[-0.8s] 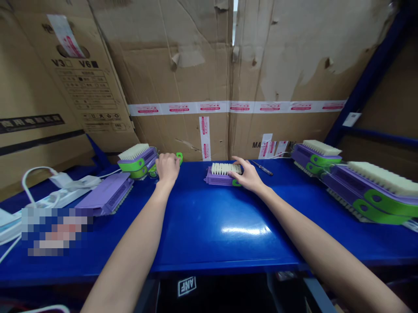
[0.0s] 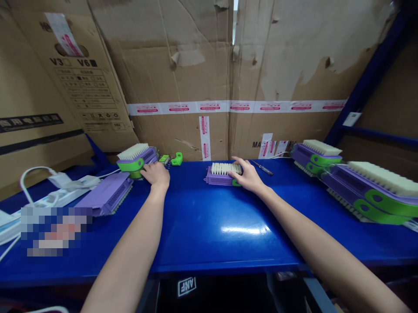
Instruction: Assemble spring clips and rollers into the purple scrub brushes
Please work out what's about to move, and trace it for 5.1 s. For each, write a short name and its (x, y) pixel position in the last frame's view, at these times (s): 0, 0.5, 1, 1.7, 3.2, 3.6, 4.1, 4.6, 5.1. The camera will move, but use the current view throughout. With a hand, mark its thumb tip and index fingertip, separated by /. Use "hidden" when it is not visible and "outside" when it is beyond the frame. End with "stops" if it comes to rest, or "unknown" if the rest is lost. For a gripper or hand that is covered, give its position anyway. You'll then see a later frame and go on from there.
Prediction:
purple scrub brush with white bristles: (223, 174) (223, 174) (223, 174) (223, 174) (227, 170) (229, 166) (230, 162) stops
flat green plastic clip: hidden hidden hidden hidden hidden hidden (183, 156) (218, 176) (218, 176)
left hand: (163, 169)/(159, 166) (160, 170)/(158, 167) (159, 167)/(155, 164) (184, 164)/(183, 160) (184, 166)/(185, 166) (184, 167)/(184, 165) (185, 159)/(186, 156) (217, 178)/(220, 175) (189, 171)/(190, 169)
right hand: (229, 172)/(230, 158) (229, 172)/(231, 157) (229, 172)/(231, 157) (229, 172)/(230, 157) (233, 168)/(233, 162) (227, 176)/(228, 172) (230, 178)/(229, 169) (231, 177)/(230, 168) (224, 182)/(221, 174)

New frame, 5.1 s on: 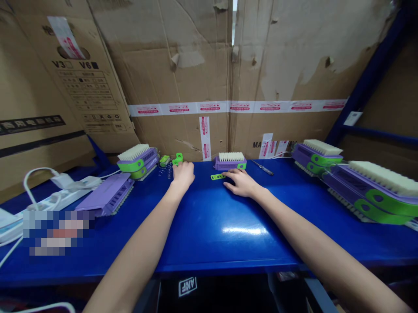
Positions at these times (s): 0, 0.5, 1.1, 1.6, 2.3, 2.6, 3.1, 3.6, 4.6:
flat green plastic clip: (218, 177) (221, 176) (222, 176) (222, 176) (223, 176) (222, 176) (222, 174) (222, 170) (222, 168)
metal coil spring: (170, 170) (170, 159) (170, 146) (201, 148) (247, 152) (247, 152) (248, 156) (252, 160) (251, 162)
left hand: (189, 172)/(190, 169) (174, 163)/(171, 163) (172, 159)/(168, 155) (210, 167)/(212, 165) (221, 178)/(222, 174) (220, 180)/(222, 174) (227, 178)/(230, 177) (228, 173)/(226, 175) (229, 173)/(228, 172)
right hand: (225, 183)/(222, 174) (227, 179)/(224, 173) (227, 180)/(225, 172) (228, 173)/(229, 159) (233, 165)/(237, 164) (231, 164)/(234, 165) (228, 168)/(235, 167) stops

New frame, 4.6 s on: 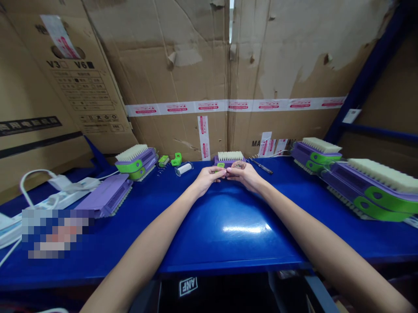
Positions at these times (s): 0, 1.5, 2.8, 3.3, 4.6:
metal coil spring: (250, 161) (244, 164) (243, 165) (242, 166) (236, 170)
left hand: (228, 172)/(227, 172) (223, 173)/(221, 159) (223, 174)/(218, 162) (224, 176)/(223, 168) (223, 174)/(221, 164)

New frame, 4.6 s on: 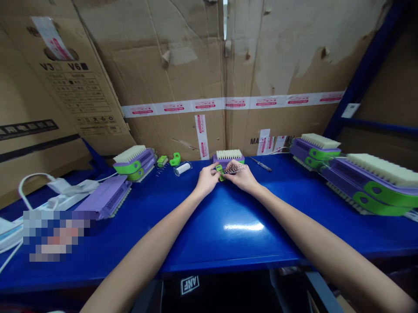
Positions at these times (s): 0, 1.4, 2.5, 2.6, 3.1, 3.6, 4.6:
left hand: (222, 173)/(220, 162) (223, 178)/(225, 166) stops
right hand: (224, 174)/(228, 171) (222, 176)/(221, 172) (223, 176)/(218, 171) (223, 176)/(218, 170) (224, 176)/(219, 170) (225, 175)/(219, 170) (226, 175)/(222, 174)

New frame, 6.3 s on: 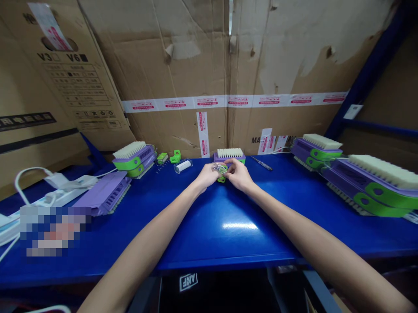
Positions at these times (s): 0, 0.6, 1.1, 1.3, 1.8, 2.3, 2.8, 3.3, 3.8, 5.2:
metal coil spring: (220, 169) (216, 159) (223, 163) (221, 161) (221, 155) (227, 158) (229, 165) (226, 166) (225, 165) (221, 164)
left hand: (224, 177)/(228, 166) (227, 176)/(230, 167) (226, 176)/(227, 165) (225, 174)/(225, 165) (218, 172)/(219, 162) (222, 173)/(223, 163) (222, 176)/(225, 163) stops

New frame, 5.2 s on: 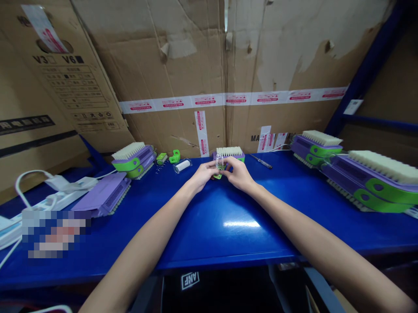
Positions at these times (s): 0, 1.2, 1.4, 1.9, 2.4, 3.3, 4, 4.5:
purple scrub brush with white bristles: (229, 155) (229, 155) (229, 155) (229, 155) (229, 155) (229, 155) (229, 159) (234, 164)
flat green plastic clip: (218, 172) (216, 165) (216, 165) (212, 163) (207, 165) (198, 169) (200, 170) (197, 168)
metal coil spring: (219, 163) (234, 158) (234, 157) hidden hidden (207, 164) (209, 167) (209, 168)
left hand: (220, 174)/(226, 164) (220, 165)/(218, 158) (218, 160)/(218, 156) (213, 157)/(210, 154) unknown
right hand: (221, 171)/(218, 165) (224, 162)/(227, 157) (225, 161)/(229, 156) (226, 160)/(229, 155) (241, 155)/(240, 152) (239, 162)/(240, 154) (231, 168)/(229, 152) (230, 164)/(234, 151)

